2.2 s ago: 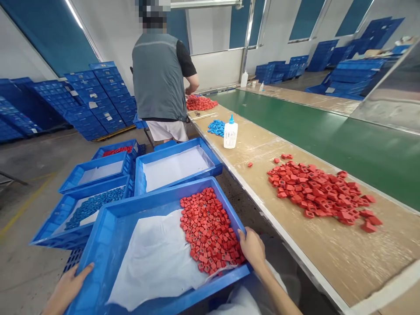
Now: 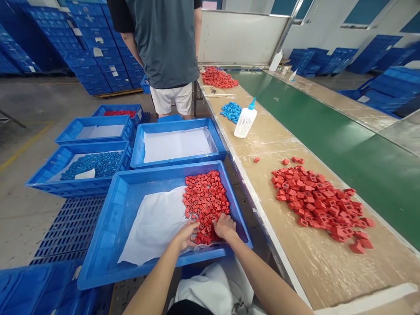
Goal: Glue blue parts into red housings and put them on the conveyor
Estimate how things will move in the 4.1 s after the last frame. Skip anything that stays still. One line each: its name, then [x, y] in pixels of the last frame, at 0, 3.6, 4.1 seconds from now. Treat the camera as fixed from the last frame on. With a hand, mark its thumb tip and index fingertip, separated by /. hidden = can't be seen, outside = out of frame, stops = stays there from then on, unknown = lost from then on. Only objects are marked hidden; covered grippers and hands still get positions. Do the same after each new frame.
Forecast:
handful of red housings: [206, 229] hidden outside
right hand: [215, 221]/[221, 217] [234, 188]/[225, 190] [390, 168]/[366, 168]

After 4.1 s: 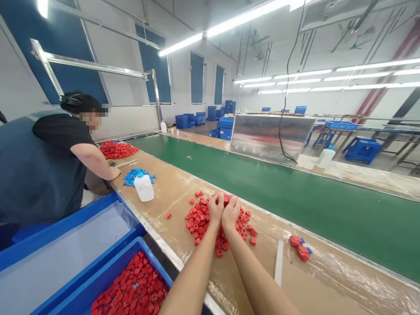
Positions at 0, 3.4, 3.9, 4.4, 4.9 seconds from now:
batch of red housings: [131, 290] outside outside outside outside
left hand: [224, 193]/[226, 196] outside outside outside outside
right hand: [231, 194]/[227, 197] outside outside outside outside

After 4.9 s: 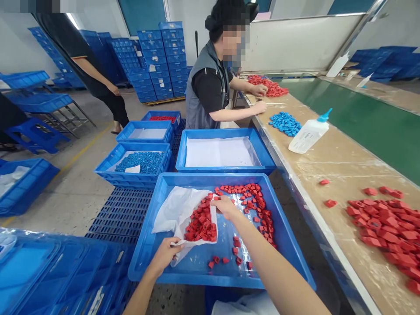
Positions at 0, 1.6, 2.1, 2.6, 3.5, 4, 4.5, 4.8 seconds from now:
white liner sheet: [182, 219] [188, 223] [198, 217] [209, 209] [257, 182] outside outside outside
batch of red housings: [201, 222] [194, 223] [201, 219] [210, 215] [245, 183] [408, 144] outside outside
left hand: [185, 243]/[184, 249] [181, 222]/[179, 223] unknown
right hand: [208, 196]/[208, 198] [200, 203]/[201, 197] unknown

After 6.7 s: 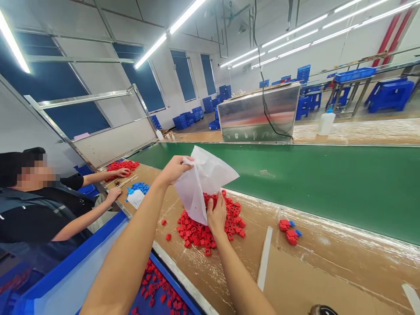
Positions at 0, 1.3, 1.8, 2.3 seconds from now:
white liner sheet: [202, 182] [177, 170] [69, 210] hidden
left hand: [195, 168]/[196, 164] [169, 149]/[167, 147] [20, 234]/[13, 233] unknown
right hand: [212, 199]/[218, 192] [191, 223]/[191, 209] [195, 228]/[195, 215] outside

